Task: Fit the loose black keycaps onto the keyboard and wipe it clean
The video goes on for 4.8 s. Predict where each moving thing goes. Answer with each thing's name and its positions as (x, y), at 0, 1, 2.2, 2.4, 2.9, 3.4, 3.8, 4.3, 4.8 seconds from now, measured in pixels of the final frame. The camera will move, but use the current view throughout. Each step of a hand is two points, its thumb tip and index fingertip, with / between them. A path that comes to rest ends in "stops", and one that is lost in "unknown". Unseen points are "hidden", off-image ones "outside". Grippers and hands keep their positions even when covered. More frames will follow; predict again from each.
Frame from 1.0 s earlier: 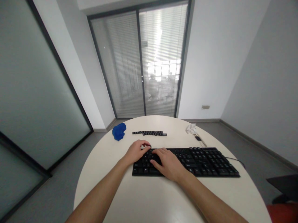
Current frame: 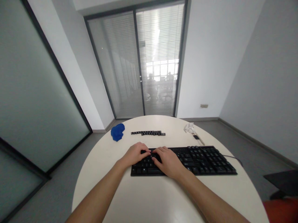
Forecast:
black keycap: (142, 134) (142, 134) (142, 134) (142, 134) (142, 134) (147, 140) (153, 149) (154, 151) (154, 152)
left hand: (151, 153)/(151, 154) (151, 152)/(151, 153) (149, 147)/(148, 149) (142, 139)/(142, 138) (142, 136)/(143, 134) (147, 140)/(147, 140) (153, 150)/(154, 149) (153, 151)/(154, 152) (154, 153)/(154, 153)
right hand: (154, 158)/(153, 154) (153, 158)/(151, 156) (153, 158)/(151, 159) (152, 158)/(150, 159) (153, 158)/(150, 159) (155, 155)/(153, 155) (159, 152)/(158, 152) stops

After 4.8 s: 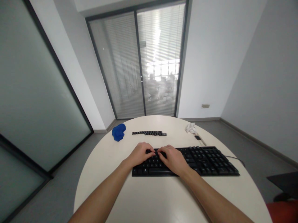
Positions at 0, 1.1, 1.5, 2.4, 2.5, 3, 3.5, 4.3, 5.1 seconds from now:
black keycap: (146, 134) (146, 134) (146, 134) (145, 134) (145, 135) (158, 148) (158, 151) (159, 153) (159, 154)
left hand: (155, 153)/(155, 154) (153, 151)/(153, 152) (153, 150)/(153, 151) (145, 136)/(146, 135) (144, 136)/(145, 136) (157, 149)/(158, 148) (157, 153)/(158, 151) (158, 155)/(160, 155) (159, 157)/(159, 158)

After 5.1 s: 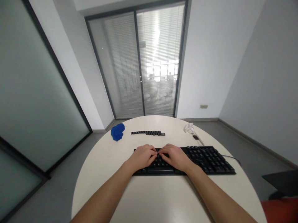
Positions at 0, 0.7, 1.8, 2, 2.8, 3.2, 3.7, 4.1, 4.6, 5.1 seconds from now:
black keycap: (147, 134) (147, 134) (157, 145) (159, 149) (159, 150) (159, 150) (159, 151) (159, 151) hidden hidden
left hand: (157, 156)/(158, 158) (154, 155)/(151, 145) (154, 155)/(150, 148) stops
right hand: (161, 154)/(158, 155) (154, 138)/(154, 138) (158, 145)/(157, 145) (161, 152)/(159, 151) (160, 152)/(159, 153) (160, 152)/(158, 152) (161, 153)/(159, 153) (161, 154)/(159, 153) (154, 134)/(153, 133) (150, 134)/(150, 133)

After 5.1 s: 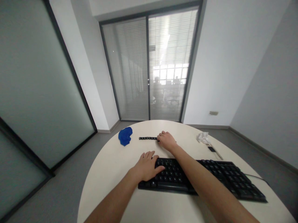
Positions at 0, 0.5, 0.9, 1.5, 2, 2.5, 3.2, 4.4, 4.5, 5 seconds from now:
black keycap: (158, 141) (161, 144) (176, 161) (176, 161) (174, 163) (175, 164) (174, 163) hidden hidden hidden
left hand: (164, 167)/(159, 157) (164, 167)/(159, 157) (164, 168)/(169, 160) (168, 171)/(172, 164) (168, 171)/(172, 164) (170, 175)/(174, 164) (170, 177)/(174, 165) (174, 184)/(175, 166) stops
right hand: (159, 141)/(159, 140) (162, 145)/(160, 144) (177, 164)/(174, 163) (178, 164)/(174, 162) (176, 166)/(172, 164) (177, 166)/(173, 164) (176, 165)/(173, 164) (170, 146)/(168, 144) (167, 145)/(165, 140) (161, 144)/(160, 144)

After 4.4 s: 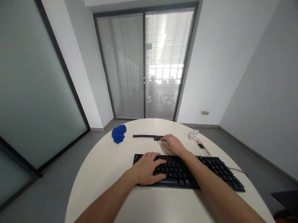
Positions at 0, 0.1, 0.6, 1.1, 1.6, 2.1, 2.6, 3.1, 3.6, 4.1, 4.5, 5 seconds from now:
black keycap: (155, 139) (155, 139) (153, 140) (171, 159) (170, 160) (171, 160) (171, 161) hidden hidden hidden hidden hidden
black keycap: (158, 139) (158, 139) (158, 139) (158, 139) (158, 139) (158, 139) (158, 139) (158, 139) (156, 139) (169, 150) (175, 158) (174, 160)
right hand: (163, 143)/(161, 141) (160, 142)/(158, 138) (154, 141)/(153, 141) (171, 159)/(171, 159) (170, 162)/(169, 162) (173, 162)/(170, 162) (173, 162)/(171, 164) (168, 146)/(165, 145) (157, 140)/(155, 139) (171, 151)/(168, 150) (175, 160)/(172, 158) (175, 161)/(170, 160)

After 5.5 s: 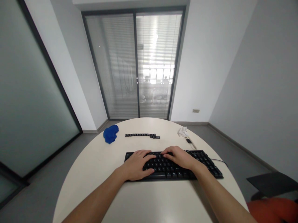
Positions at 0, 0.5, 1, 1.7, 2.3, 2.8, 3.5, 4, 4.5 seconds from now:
black keycap: (152, 137) (152, 137) (152, 137) (152, 137) (152, 137) (150, 137) (164, 149) (167, 153) (167, 153)
right hand: (164, 155)/(161, 155) (164, 156)/(160, 157) (165, 157)/(160, 152) (166, 156)/(160, 152) (160, 141)/(159, 141) (152, 137)/(151, 136) (166, 149)/(164, 148) (169, 155)/(166, 155) (168, 155)/(166, 154)

